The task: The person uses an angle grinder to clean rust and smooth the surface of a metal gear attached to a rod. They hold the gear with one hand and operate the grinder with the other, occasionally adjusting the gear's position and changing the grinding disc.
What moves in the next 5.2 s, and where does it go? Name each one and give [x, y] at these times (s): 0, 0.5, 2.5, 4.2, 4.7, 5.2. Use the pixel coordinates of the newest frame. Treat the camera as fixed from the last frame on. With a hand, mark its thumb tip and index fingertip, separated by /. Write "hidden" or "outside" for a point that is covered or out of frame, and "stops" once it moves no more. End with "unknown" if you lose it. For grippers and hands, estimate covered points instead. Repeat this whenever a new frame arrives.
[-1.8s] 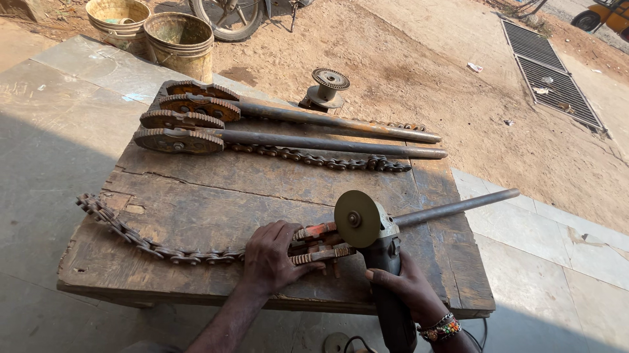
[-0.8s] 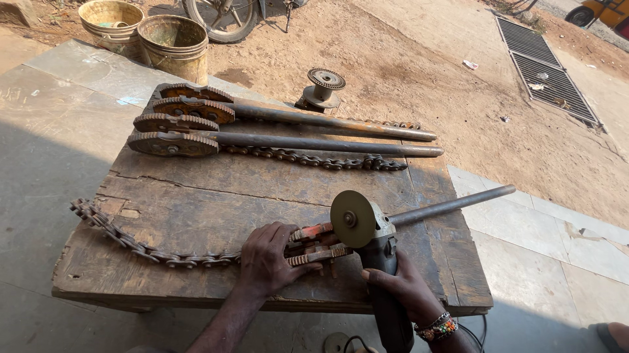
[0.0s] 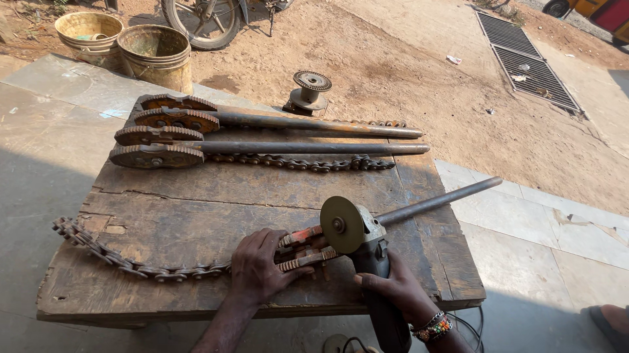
black angle grinder with green disc: [370, 265] [370, 264] [334, 223] [352, 226] stops
chain pipe wrench with red toothed jaws: [312, 245] [311, 244] [474, 231] hidden hidden hidden
left hand: [314, 272]/[283, 236] [314, 273]/[284, 236] [488, 234]/[483, 191] unknown
right hand: [360, 277]/[370, 250] [359, 277]/[368, 249] [341, 261]/[337, 249] [360, 260]/[350, 247] [352, 261]/[346, 254] [354, 262]/[346, 250]

